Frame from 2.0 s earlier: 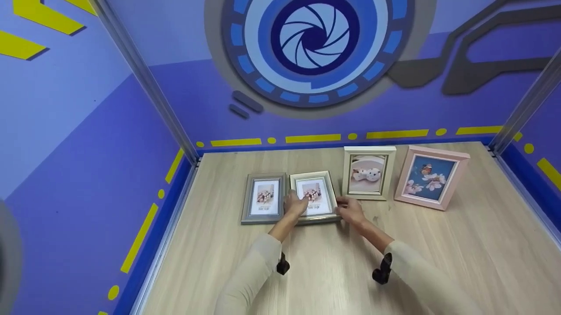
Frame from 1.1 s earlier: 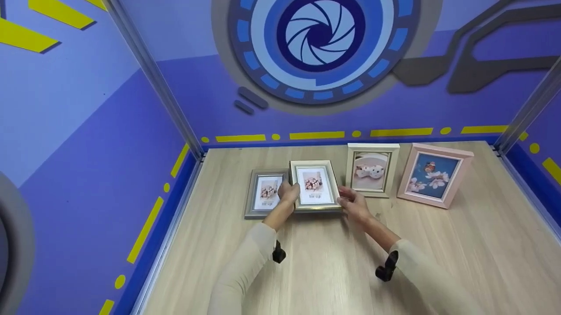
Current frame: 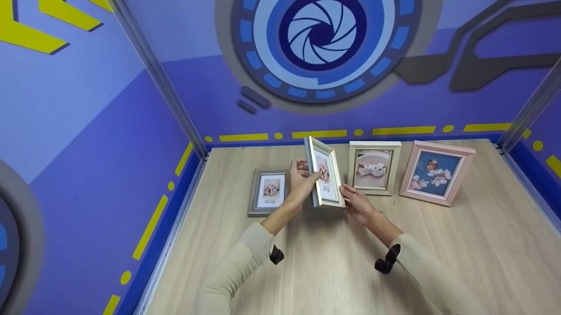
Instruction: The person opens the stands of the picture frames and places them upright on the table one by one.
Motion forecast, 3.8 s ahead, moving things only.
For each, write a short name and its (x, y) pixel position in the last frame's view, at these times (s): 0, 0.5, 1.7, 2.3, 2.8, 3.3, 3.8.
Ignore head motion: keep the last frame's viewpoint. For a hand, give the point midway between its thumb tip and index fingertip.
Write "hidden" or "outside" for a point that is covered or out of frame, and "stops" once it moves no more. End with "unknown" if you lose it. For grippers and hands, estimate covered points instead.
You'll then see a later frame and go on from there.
gold picture frame: (324, 173) (336, 176) (346, 180) (353, 179) (352, 180) (350, 184) (348, 185)
left hand: (317, 171) (338, 176) (348, 189) (350, 199) (344, 197) (336, 197) (335, 198)
right hand: (343, 189) (342, 189) (353, 189) (351, 196) (353, 194) stops

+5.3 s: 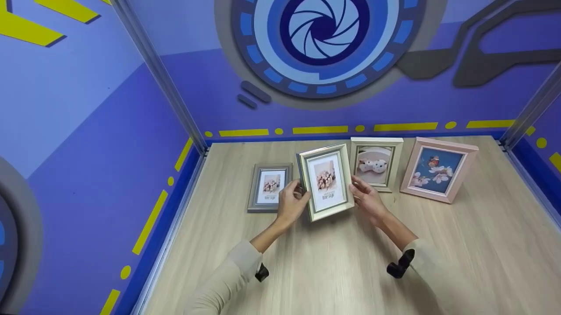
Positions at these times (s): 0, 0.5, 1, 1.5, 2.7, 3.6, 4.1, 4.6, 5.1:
gold picture frame: (326, 182) (321, 181) (319, 175) (319, 161) (318, 159) (318, 163) stops
left hand: (311, 191) (304, 189) (301, 183) (301, 170) (303, 174) (289, 184) (257, 191) (256, 195) (258, 196)
right hand: (353, 184) (349, 187) (345, 181) (345, 174) (346, 177) (338, 205) (315, 205) (301, 207) (295, 207)

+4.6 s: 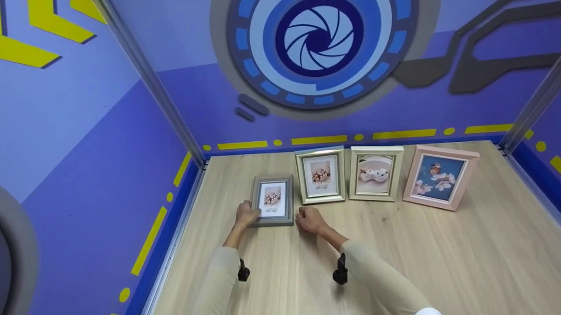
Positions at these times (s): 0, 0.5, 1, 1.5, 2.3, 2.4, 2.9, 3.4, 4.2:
silver-gray picture frame: (273, 199) (273, 200) (273, 202) (266, 201) (259, 177) (262, 175) (289, 165) (324, 169) (340, 180)
left hand: (257, 208) (258, 210) (258, 213) (252, 211) (244, 187) (248, 184) (272, 176) (305, 181) (321, 188)
right hand: (303, 220) (297, 220) (299, 218) (290, 213) (287, 194) (291, 192) (321, 181) (355, 180) (370, 190)

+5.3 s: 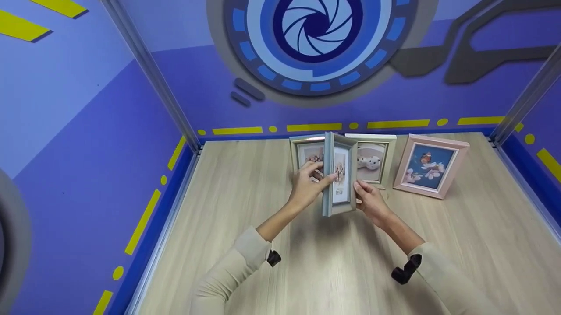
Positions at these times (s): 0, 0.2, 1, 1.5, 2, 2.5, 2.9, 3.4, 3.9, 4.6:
silver-gray picture frame: (340, 174) (340, 175) (352, 177) (356, 176) (355, 179) (355, 179) (355, 183) (357, 186) (352, 185) (351, 182)
left hand: (335, 173) (338, 172) (348, 177) (352, 197) (350, 199) (344, 198) (339, 196) (333, 193) (331, 193) (334, 184)

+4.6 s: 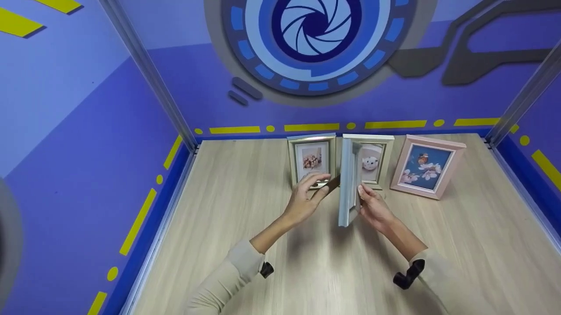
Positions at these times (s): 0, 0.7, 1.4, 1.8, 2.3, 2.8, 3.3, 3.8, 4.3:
silver-gray picture frame: (349, 182) (339, 182) (329, 183) (317, 185) (294, 188) (278, 186) (264, 177) (260, 173) (261, 172)
left hand: (332, 185) (323, 184) (308, 190) (298, 192) (275, 195) (260, 194) (246, 185) stops
right hand: (357, 187) (364, 187) (356, 188) (344, 188) (320, 192) (305, 188) (291, 179) stops

